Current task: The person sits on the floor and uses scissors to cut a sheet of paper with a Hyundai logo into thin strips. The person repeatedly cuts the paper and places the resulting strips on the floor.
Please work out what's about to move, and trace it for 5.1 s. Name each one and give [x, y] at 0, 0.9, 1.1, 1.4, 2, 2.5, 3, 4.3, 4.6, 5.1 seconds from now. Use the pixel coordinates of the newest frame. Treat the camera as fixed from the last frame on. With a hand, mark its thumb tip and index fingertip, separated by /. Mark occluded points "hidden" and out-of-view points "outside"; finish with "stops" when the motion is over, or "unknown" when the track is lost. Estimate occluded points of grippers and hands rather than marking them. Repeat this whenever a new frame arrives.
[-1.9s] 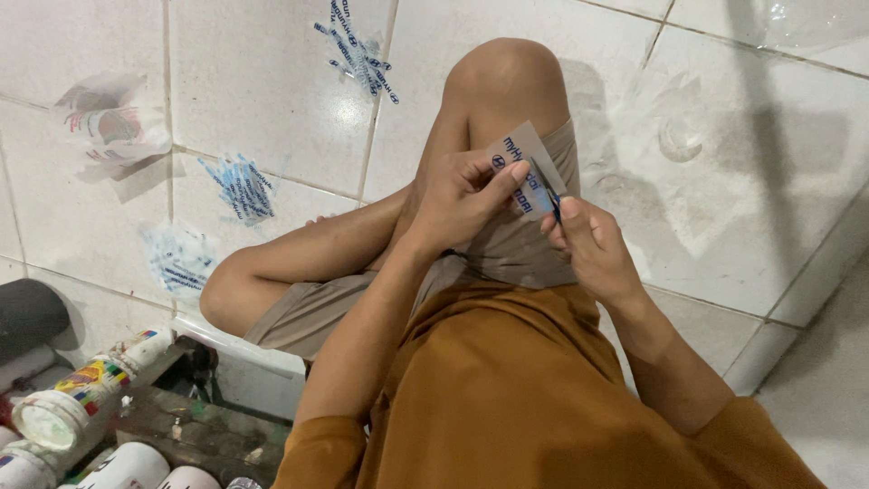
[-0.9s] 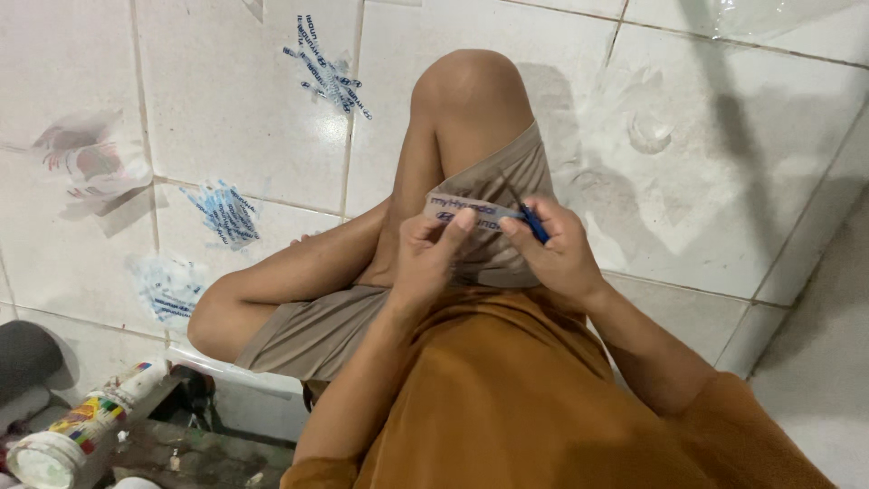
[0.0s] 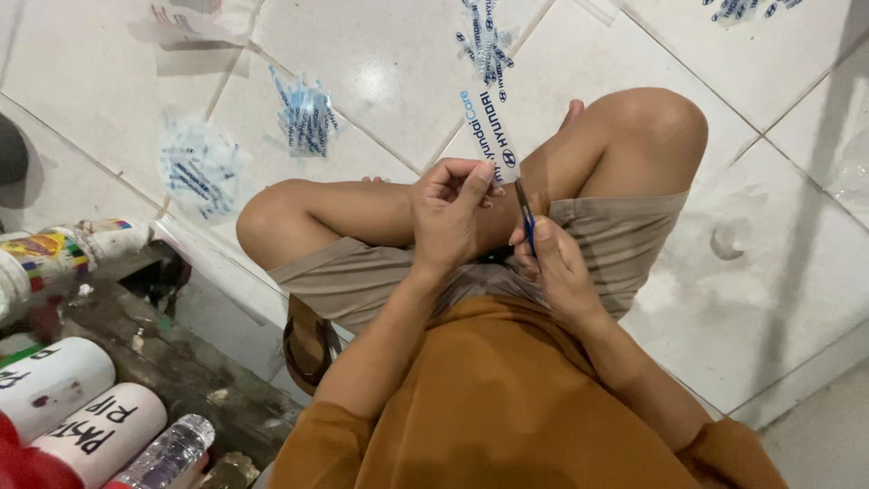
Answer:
blue-handled thread snips: [527, 217] [525, 213] [526, 212] [524, 206] [526, 197] [522, 195] [511, 164] [503, 22] [502, 42] [488, 56]
translucent Hyundai logo sheet: [489, 134] [493, 144] [494, 145] [496, 148] [509, 157] [503, 161] [496, 157] [291, 107] hidden hidden
left hand: [486, 165]/[486, 167] [496, 171]/[497, 179] [497, 173]/[498, 182] [499, 177]/[499, 185] [510, 189]/[509, 191] [490, 148]/[493, 164] [488, 148]/[491, 166] [296, 100]/[283, 115] [250, 117]/[257, 124] [209, 193]/[170, 187]
right hand: [545, 218]/[508, 240] [540, 211]/[512, 235] [541, 212]/[514, 237] [543, 207]/[519, 234] [542, 198]/[516, 228] [538, 195]/[512, 225] [526, 169]/[503, 201] [515, 16]/[492, 45] [513, 34]/[489, 63] [496, 49]/[479, 78]

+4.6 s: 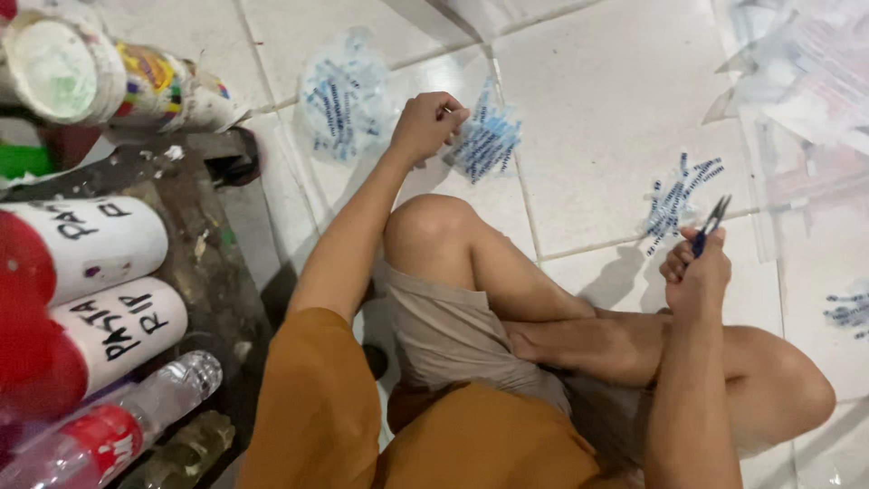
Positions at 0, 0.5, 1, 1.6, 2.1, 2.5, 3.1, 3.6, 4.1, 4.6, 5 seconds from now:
blue-handled thread snips: [709, 227] [690, 228] [667, 207] [676, 265] [642, 252] [577, 220] [566, 214] [539, 210] [496, 188] [670, 227] [775, 408]
translucent Hyundai logo sheet: hidden [326, 121] [316, 134] [411, 156] [421, 176] [430, 185] [431, 197] [448, 201] [457, 201] [582, 259] [706, 344]
left hand: [462, 114]/[461, 123] [347, 129]/[316, 98] [335, 143]/[312, 120] [398, 164]/[429, 147] [433, 196]/[440, 172] [427, 194]/[425, 170] [438, 216]/[437, 179] [452, 223]/[456, 188] [447, 213]/[445, 177] [581, 286]/[593, 232] [691, 351]/[700, 356]
right hand: [723, 229]/[684, 231] [702, 230]/[667, 236] [663, 220]/[639, 234] [657, 271]/[645, 271] [624, 266]/[615, 264] [565, 228]/[559, 230] [553, 220]/[550, 225] [518, 218]/[533, 219] [482, 210]/[489, 208] [616, 252]/[624, 250] [767, 400]/[762, 383]

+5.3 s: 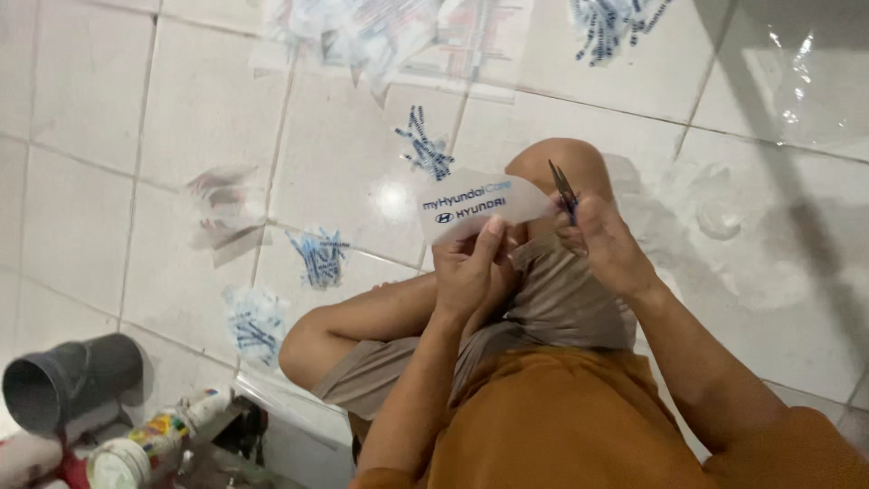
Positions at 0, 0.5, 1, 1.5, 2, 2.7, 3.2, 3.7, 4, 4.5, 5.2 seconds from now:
blue-handled thread snips: [565, 193] [596, 232] [648, 216] [689, 220] [714, 207] [640, 256] [629, 252] [629, 248] [632, 243] [655, 237] [658, 225]
translucent Hyundai logo sheet: [475, 204] [557, 181] [566, 196] [647, 189] [649, 236] [586, 187] [593, 196] [597, 198] [606, 209] [626, 224] [634, 283]
left hand: [498, 219]/[506, 226] [598, 180]/[595, 191] [602, 207]/[605, 236] [675, 216]/[672, 246] [662, 263]/[664, 278] [605, 214]/[606, 229] [612, 221]/[610, 238] [614, 228]/[609, 245] [622, 244]/[614, 258] [641, 258]/[633, 270] [620, 313]/[610, 318]
right hand: [571, 193]/[542, 237] [612, 234]/[570, 256] [665, 206]/[618, 247] [704, 228]/[655, 250] [671, 220]/[672, 217] [656, 251]/[620, 273] [646, 250]/[612, 276] [647, 249]/[618, 279] [650, 248]/[619, 277] [665, 233]/[635, 265] [630, 249]/[630, 249]

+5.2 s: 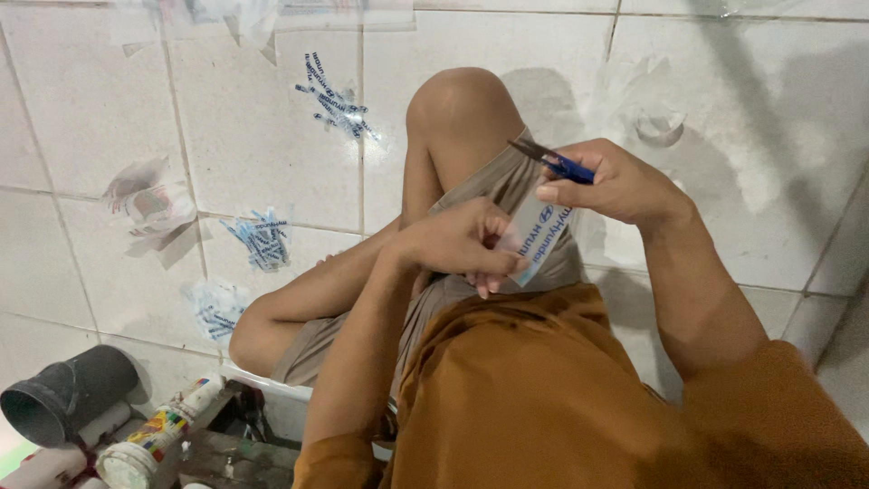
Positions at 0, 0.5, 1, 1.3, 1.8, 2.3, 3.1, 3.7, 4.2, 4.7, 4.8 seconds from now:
blue-handled thread snips: [558, 162] [520, 154] [505, 191] [512, 191] [517, 192] [524, 193] [567, 159] [441, 181] [431, 235] [419, 234] [420, 233]
translucent Hyundai logo sheet: [536, 234] [440, 161] [445, 142] [452, 146] [463, 151] [484, 163] [538, 203] [404, 189] [337, 203] [346, 205] [345, 204]
left hand: [521, 271]/[511, 279] [475, 160]/[475, 165] [473, 166]/[471, 180] [474, 171]/[470, 187] [491, 181]/[487, 190] [503, 198]/[496, 207] [549, 237]/[540, 241] [419, 225]/[419, 224] [353, 227]/[361, 229] [363, 230]/[369, 231] [365, 230]/[370, 234]
right hand: [533, 194]/[533, 194] [539, 148]/[489, 161] [519, 192]/[497, 214] [526, 190]/[508, 216] [532, 194]/[515, 223] [540, 193]/[520, 224] [583, 169]/[556, 196] [426, 197]/[430, 196] [442, 234]/[433, 257] [429, 233]/[426, 260] [431, 235]/[427, 261]

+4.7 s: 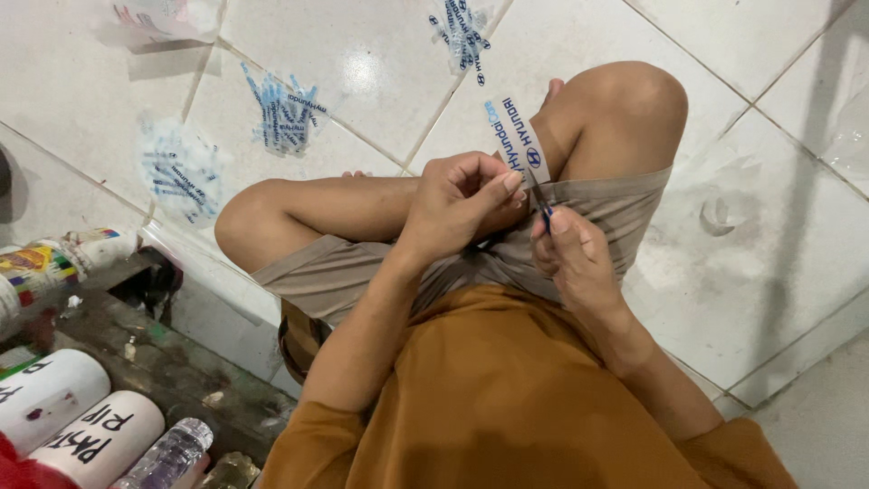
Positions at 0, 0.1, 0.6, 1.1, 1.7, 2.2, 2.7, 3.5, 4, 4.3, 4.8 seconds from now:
blue-handled thread snips: [543, 206] [544, 206] [540, 203] [537, 195] [521, 185] [509, 180] [489, 147] [446, 16] [487, 2] [470, 30] [453, 55]
translucent Hyundai logo sheet: [516, 140] [516, 138] [512, 147] [516, 155] [502, 151] [488, 150] [475, 129] [443, 11] [272, 89] [231, 99] hidden
left hand: [521, 176]/[520, 179] [522, 177]/[519, 183] [522, 188]/[518, 196] [518, 195]/[518, 202] [498, 190]/[493, 174] [483, 157]/[483, 169] [470, 136]/[472, 150] [438, 24]/[439, 36] [274, 91]/[265, 110] [237, 109]/[238, 107] [185, 206]/[159, 210]
right hand: [559, 212]/[531, 234] [559, 214]/[531, 236] [556, 208]/[530, 236] [553, 202]/[526, 230] [535, 188]/[513, 220] [521, 183]/[502, 213] [504, 146]/[485, 179] [453, 15]/[442, 45] outside/[478, 24] [479, 21]/[465, 50] [460, 46]/[448, 72]

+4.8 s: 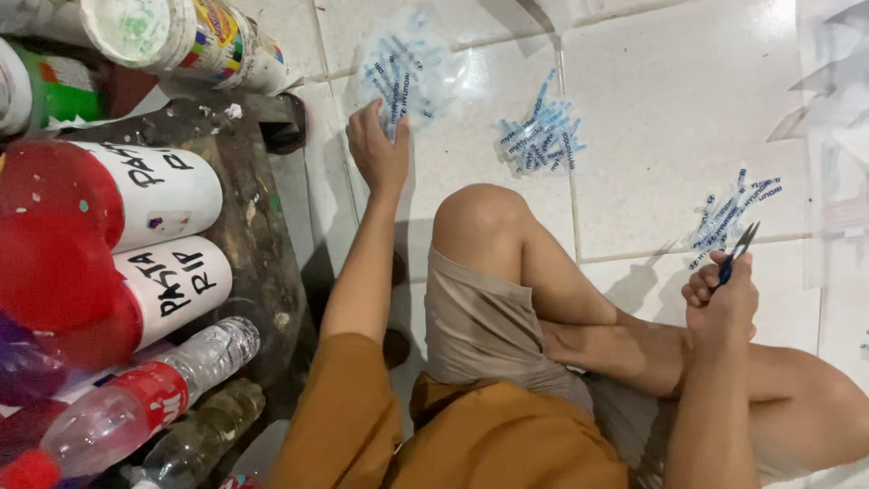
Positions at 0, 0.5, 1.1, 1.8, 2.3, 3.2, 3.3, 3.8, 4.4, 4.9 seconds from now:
blue-handled thread snips: [735, 254] [729, 254] [681, 262] [656, 272] [743, 326] outside [804, 480] [823, 482] outside outside
rounded translucent Hyundai logo sheet: [398, 101] [399, 81] [463, 164] [426, 176] [669, 325] outside outside outside outside outside
left hand: [403, 119]/[381, 101] [417, 90]/[405, 66] [471, 178]/[473, 142] [437, 186]/[424, 163] [677, 337]/[708, 309] outside outside outside outside outside
right hand: [747, 255]/[715, 257] [742, 256]/[709, 258] [694, 259]/[666, 262] [669, 268]/[643, 263] [690, 316]/[697, 308] outside/[787, 462] outside/[776, 451] outside/[782, 470] outside outside

